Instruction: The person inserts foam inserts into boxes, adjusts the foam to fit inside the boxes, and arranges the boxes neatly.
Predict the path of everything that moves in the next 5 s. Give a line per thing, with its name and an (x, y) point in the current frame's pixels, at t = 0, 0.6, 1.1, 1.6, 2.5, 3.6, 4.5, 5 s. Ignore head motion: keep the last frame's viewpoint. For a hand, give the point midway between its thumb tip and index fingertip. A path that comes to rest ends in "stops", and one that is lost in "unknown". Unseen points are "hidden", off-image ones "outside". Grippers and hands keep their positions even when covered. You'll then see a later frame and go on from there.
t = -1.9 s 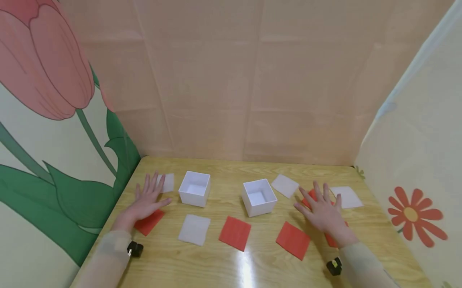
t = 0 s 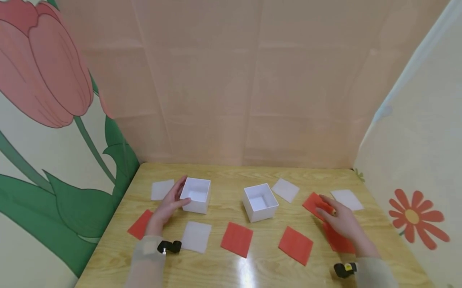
red foam square: (316, 205) (316, 204) (314, 203) (312, 203) (312, 203) (312, 193) (245, 181) (215, 189)
right hand: (326, 203) (327, 204) (326, 206) (324, 206) (322, 205) (322, 191) (255, 179) (226, 187)

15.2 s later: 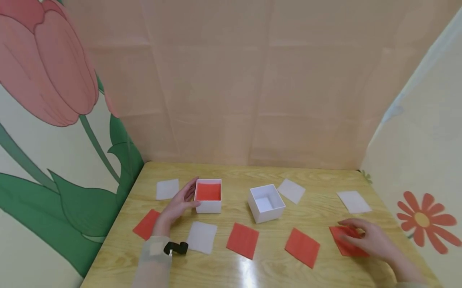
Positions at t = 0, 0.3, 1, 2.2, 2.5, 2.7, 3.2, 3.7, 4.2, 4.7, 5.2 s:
red foam square: (346, 241) (346, 241) (345, 237) (345, 236) (346, 236) (345, 234) (340, 220) (328, 211) (312, 205) (289, 204) (272, 201)
right hand: (348, 231) (353, 237) (353, 239) (352, 236) (352, 236) (350, 233) (347, 220) (335, 212) (318, 206) (297, 204) (280, 201)

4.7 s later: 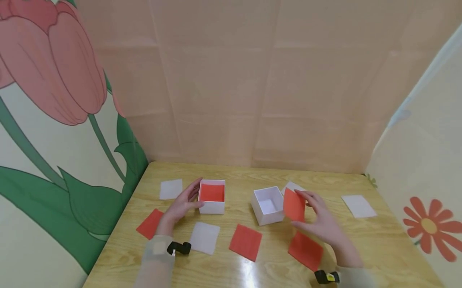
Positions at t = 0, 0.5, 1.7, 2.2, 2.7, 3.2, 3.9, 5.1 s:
red foam square: (294, 206) (276, 203) (220, 199) (216, 191) (211, 191) stops
right hand: (301, 207) (284, 203) (227, 199) (225, 191) (220, 190) (218, 192) (223, 188) (229, 194)

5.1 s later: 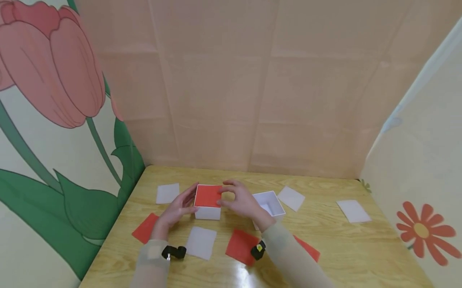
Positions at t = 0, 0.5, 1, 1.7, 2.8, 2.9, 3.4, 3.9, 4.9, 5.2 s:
right hand: (226, 198) (224, 198) (218, 196) (217, 195) (217, 194) (217, 195) stops

